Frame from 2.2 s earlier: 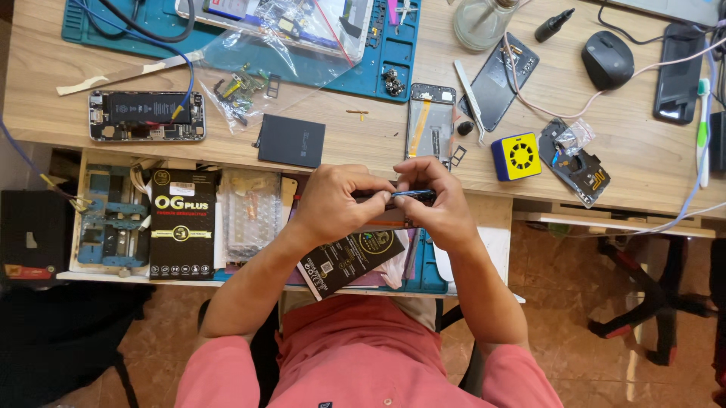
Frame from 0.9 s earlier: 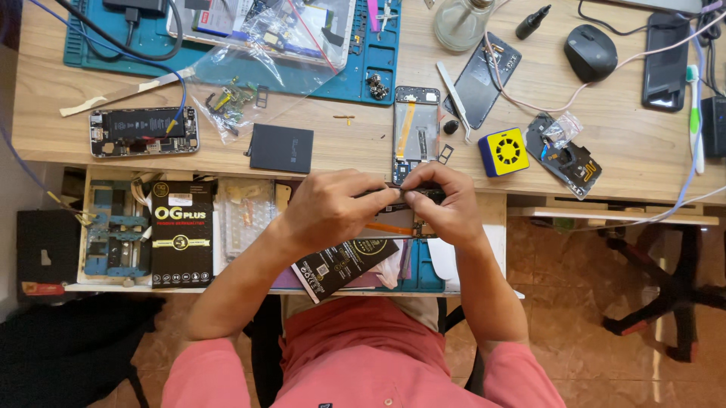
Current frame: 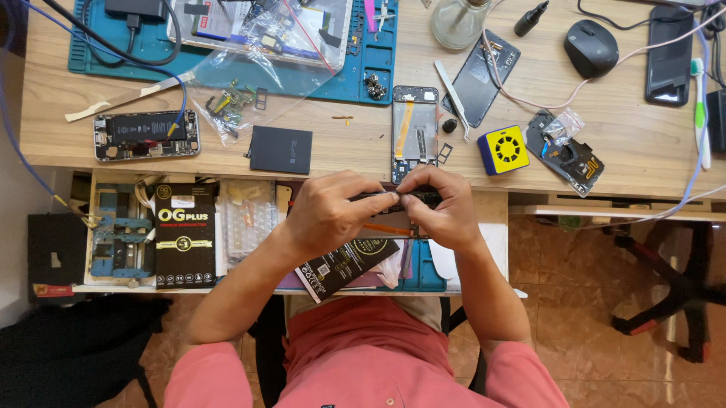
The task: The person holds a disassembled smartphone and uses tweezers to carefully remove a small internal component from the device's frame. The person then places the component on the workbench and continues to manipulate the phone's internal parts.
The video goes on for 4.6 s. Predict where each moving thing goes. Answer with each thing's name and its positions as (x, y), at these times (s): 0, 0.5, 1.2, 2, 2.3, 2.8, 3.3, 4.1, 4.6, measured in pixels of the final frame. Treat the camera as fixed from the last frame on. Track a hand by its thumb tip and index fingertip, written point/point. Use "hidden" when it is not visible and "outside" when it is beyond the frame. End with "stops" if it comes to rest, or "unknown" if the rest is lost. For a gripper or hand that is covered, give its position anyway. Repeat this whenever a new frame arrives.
disassembled smartphone with green circuit board and orange flex cable: (380, 214) (379, 214) (374, 162) (353, 164) (351, 164) (352, 168) (358, 170) (333, 160) (335, 161)
curved metal tweezers: (451, 97) (451, 97) (451, 97) (451, 97) (451, 97) (451, 97) (451, 97) (448, 79) (507, 152)
left hand: (384, 198)/(397, 200) (378, 191)/(399, 179) (377, 144)/(386, 130) (350, 142)/(365, 127) (339, 142)/(366, 128) (334, 146)/(372, 134) (342, 144)/(382, 139) (307, 129)/(350, 123) (310, 131)/(353, 127)
right hand: (405, 195)/(402, 190) (406, 193)/(403, 188) (428, 170)/(416, 159) (412, 188)/(403, 161) (402, 192)/(405, 171) (402, 182)/(401, 172) (402, 177)/(398, 174) (461, 99)/(463, 98) (492, 145)/(507, 146)

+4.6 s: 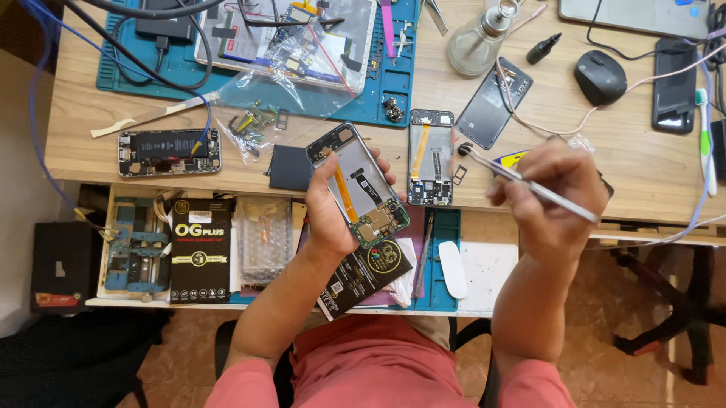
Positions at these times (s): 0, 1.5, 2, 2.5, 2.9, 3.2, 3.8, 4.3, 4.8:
curved metal tweezers: (531, 186) (435, 222) (431, 222) (432, 226) stops
right hand: (515, 178)/(531, 180) (407, 203)/(407, 198) (404, 202)/(404, 200) (404, 201)/(402, 202) (408, 201)/(405, 201) stops

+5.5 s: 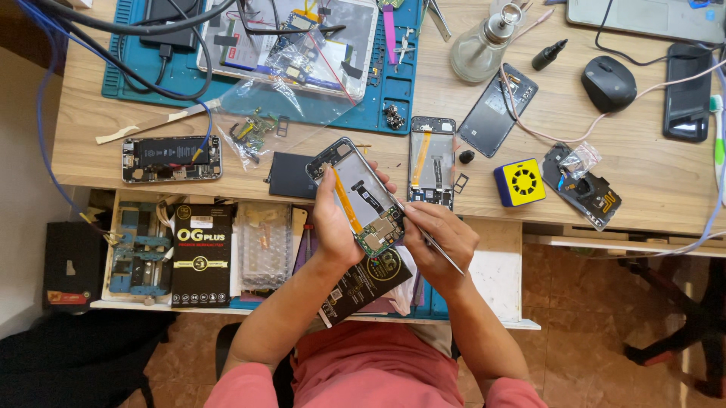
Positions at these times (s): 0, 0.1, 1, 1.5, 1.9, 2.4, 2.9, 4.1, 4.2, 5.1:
disassembled smartphone with green circuit board and orange flex cable: (357, 196) (358, 196) (364, 199) (366, 200) (370, 203) (370, 205) (324, 187) (314, 181) (313, 181) (340, 189)
curved metal tweezers: (431, 240) (431, 240) (444, 226) (448, 221) (437, 217) (430, 225) (447, 211) (394, 169) (393, 168) (422, 200)
left hand: (330, 169)/(375, 163) (331, 168)/(376, 164) (341, 169)/(385, 164) (340, 169)/(387, 166) (346, 170)/(391, 171) (348, 171)/(395, 172) (291, 157)/(338, 150) (296, 157)/(320, 143) (295, 158)/(319, 143) (325, 177)/(337, 148)
right hand: (405, 215)/(404, 213) (406, 215)/(405, 213) (423, 210)/(409, 194) (422, 199)/(421, 190) (411, 197)/(417, 192) (412, 195)/(412, 194) (424, 190)/(425, 189) (386, 172)/(388, 168) (385, 172)/(386, 168) (393, 195)/(388, 179)

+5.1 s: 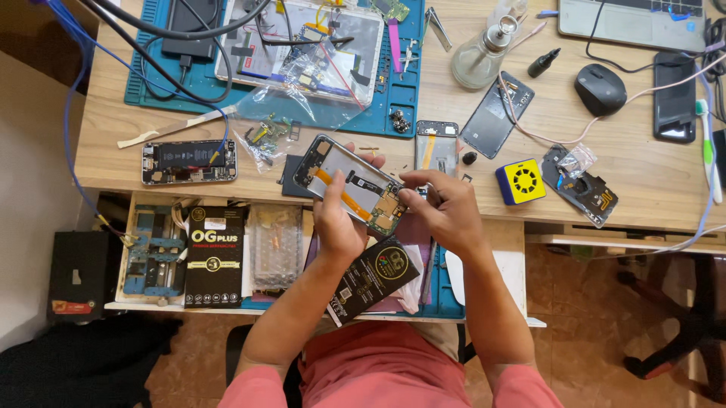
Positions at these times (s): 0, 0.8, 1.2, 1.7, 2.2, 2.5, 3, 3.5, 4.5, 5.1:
disassembled smartphone with green circuit board and orange flex cable: (353, 186) (400, 236) (406, 217) (400, 205) (402, 203) (403, 203) (403, 204) (404, 204) (337, 176) (339, 176)
curved metal tweezers: (431, 195) (481, 191) (545, 194) (456, 188) (448, 186) (445, 185) (444, 183) (443, 182) (436, 180) (445, 160)
left hand: (339, 174)/(350, 148) (395, 198)/(434, 190) (393, 192)/(417, 166) (381, 182)/(394, 153) (381, 184)/(394, 150) (383, 186)/(396, 151) (383, 187)/(395, 153) (383, 187)/(396, 154) (296, 159)/(312, 127) (300, 158)/(315, 126)
right hand: (403, 191)/(399, 176) (445, 196)/(434, 182) (535, 179)/(495, 175) (450, 187)/(447, 181) (441, 177)/(433, 174) (441, 176)/(432, 175) (441, 175)/(430, 176) (443, 174)/(432, 175) (425, 175)/(422, 174) (436, 154)/(436, 163)

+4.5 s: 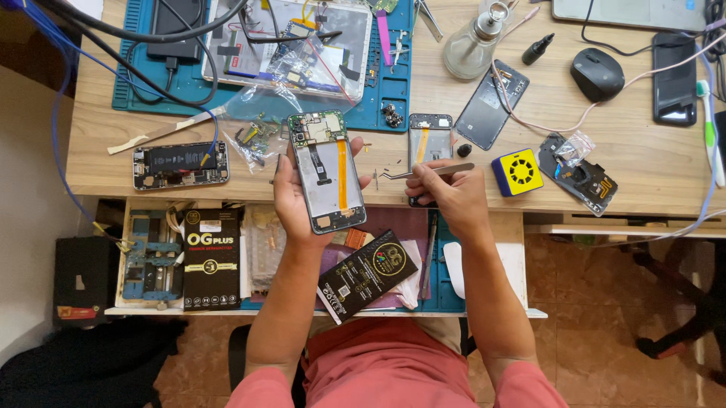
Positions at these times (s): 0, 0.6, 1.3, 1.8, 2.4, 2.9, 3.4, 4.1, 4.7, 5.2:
disassembled smartphone with green circuit board and orange flex cable: (328, 172) (329, 172) (326, 172) (325, 171) (322, 170) (327, 170) (385, 213) (386, 229) (391, 212) (388, 214)
curved metal tweezers: (429, 172) (437, 152) (410, 156) (408, 156) (406, 202) (407, 213) (481, 177) (468, 168) (459, 180) (452, 187)
left hand: (285, 157)/(300, 123) (289, 156)/(303, 122) (286, 158)/(303, 122) (285, 156)/(300, 121) (280, 155)/(298, 123) (290, 155)/(306, 124) (382, 207)/(371, 150) (390, 224)/(399, 197) (404, 209)/(409, 197) (404, 211)/(405, 196)
right hand: (417, 167)/(415, 167) (427, 146)/(428, 155) (398, 157)/(401, 155) (399, 159)/(404, 154) (398, 204)/(399, 198) (394, 208)/(395, 208) (449, 195)/(450, 192) (440, 175)/(439, 176) (426, 186)/(428, 186) (419, 193)/(422, 193)

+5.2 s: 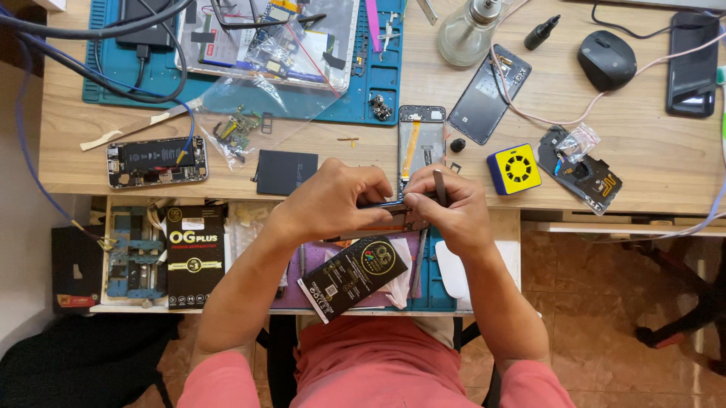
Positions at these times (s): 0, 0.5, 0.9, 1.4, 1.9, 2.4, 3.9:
curved metal tweezers: (440, 192) (428, 200) (421, 199) (416, 196) (420, 196) (418, 201) (412, 204)
left hand: (388, 218)/(390, 201) (389, 216)/(386, 195) (388, 215)/(385, 196) (389, 216)/(388, 197) (395, 211)/(394, 212) (392, 213)/(390, 205) (389, 215)/(408, 141)
right hand: (405, 198)/(408, 197) (402, 201)/(403, 197) (399, 202)/(399, 198) (397, 200)/(397, 200) (404, 202)/(404, 202) (409, 197)/(407, 201) (405, 206)/(396, 205)

